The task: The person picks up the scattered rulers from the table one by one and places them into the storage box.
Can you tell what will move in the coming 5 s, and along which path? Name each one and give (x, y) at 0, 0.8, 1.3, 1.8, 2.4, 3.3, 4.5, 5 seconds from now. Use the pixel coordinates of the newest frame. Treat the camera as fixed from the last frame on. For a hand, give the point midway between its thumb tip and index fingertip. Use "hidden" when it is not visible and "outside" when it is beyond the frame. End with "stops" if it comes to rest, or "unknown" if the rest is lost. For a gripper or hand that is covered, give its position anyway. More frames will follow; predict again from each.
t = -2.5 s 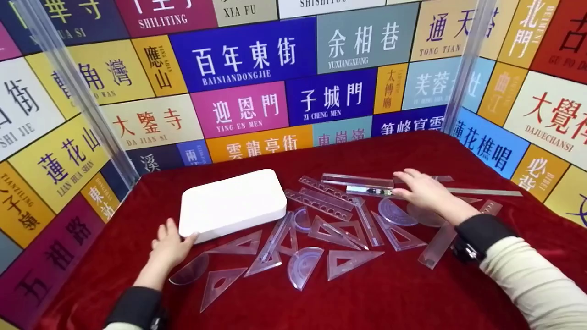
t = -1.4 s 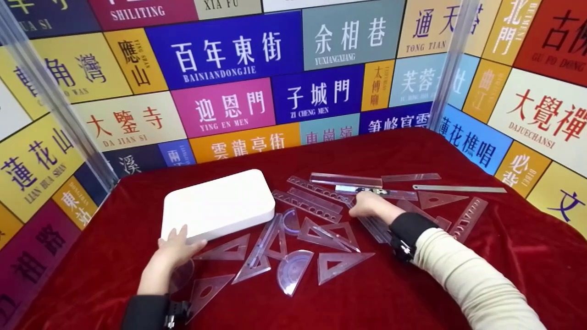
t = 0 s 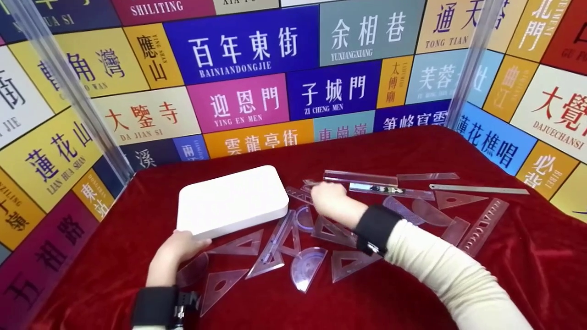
clear straight ruler: hidden (327, 222) (345, 232) (338, 234) stops
clear wavy stencil ruler: (310, 185) (318, 196) (318, 196) (318, 196) (311, 190) hidden hidden hidden
right hand: (327, 197) (342, 220) (343, 228) (341, 223) (327, 204) (260, 190) unknown

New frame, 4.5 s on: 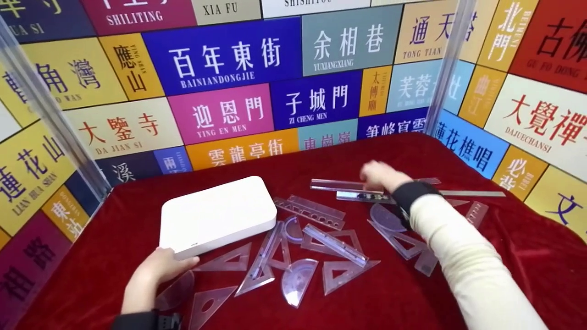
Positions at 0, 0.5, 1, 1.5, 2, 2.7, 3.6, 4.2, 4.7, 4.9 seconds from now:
long clear ruler: (345, 185) (347, 186) (346, 185) (333, 169) (223, 188) (211, 226) hidden hidden hidden hidden

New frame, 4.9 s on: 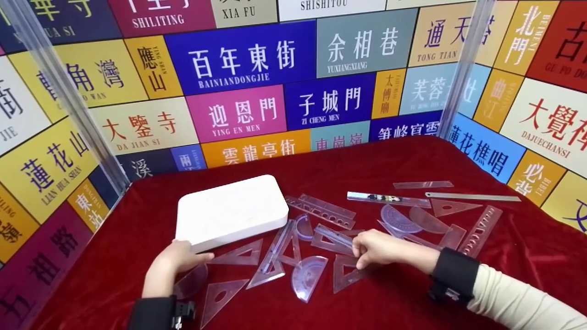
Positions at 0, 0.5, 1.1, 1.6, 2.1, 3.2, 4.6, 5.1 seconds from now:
clear straight ruler: (339, 239) (348, 242) (348, 242) (348, 242) (348, 242) (349, 243) (230, 213) hidden
clear set square: (348, 270) (343, 243) (255, 215) hidden hidden hidden hidden hidden
right hand: (364, 258) (347, 234) (254, 198) (274, 193) (355, 221) (370, 247) (259, 198) (304, 237)

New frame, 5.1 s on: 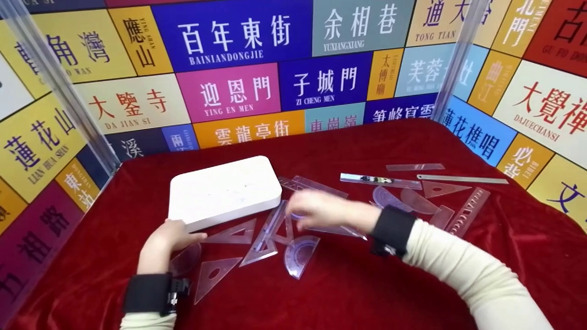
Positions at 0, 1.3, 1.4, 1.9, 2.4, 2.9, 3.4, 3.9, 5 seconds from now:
clear protractor: (300, 256) (297, 257) (298, 257) (303, 252) (291, 179) (247, 196) stops
right hand: (298, 216) (309, 242) (310, 242) (318, 236) (301, 174) (270, 186) (284, 176) unknown

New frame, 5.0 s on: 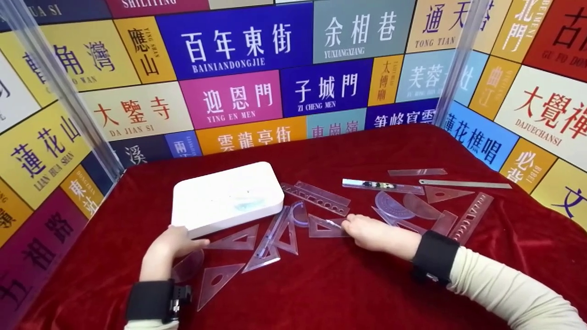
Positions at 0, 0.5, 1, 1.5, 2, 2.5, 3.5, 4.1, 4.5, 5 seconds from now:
clear long set square: (327, 228) (290, 206) (253, 185) (244, 199) hidden hidden hidden hidden hidden hidden
clear set square: (348, 225) (348, 225) (348, 225) (348, 225) (348, 225) (352, 227) (312, 211) (240, 203) (238, 203) hidden

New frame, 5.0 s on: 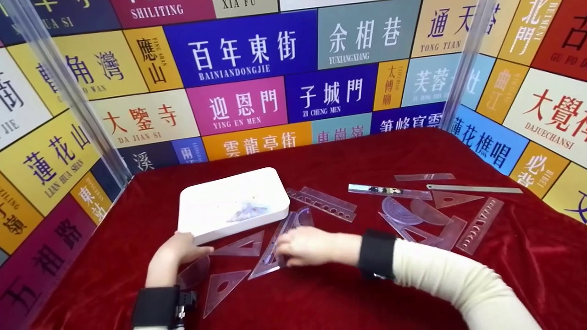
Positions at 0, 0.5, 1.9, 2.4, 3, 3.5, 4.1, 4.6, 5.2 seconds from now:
small clear set square: (292, 240) (290, 239) (244, 210) (253, 207) stops
right hand: (288, 253) (299, 257) (251, 197) (253, 191) (316, 232) (315, 225) (310, 226) stops

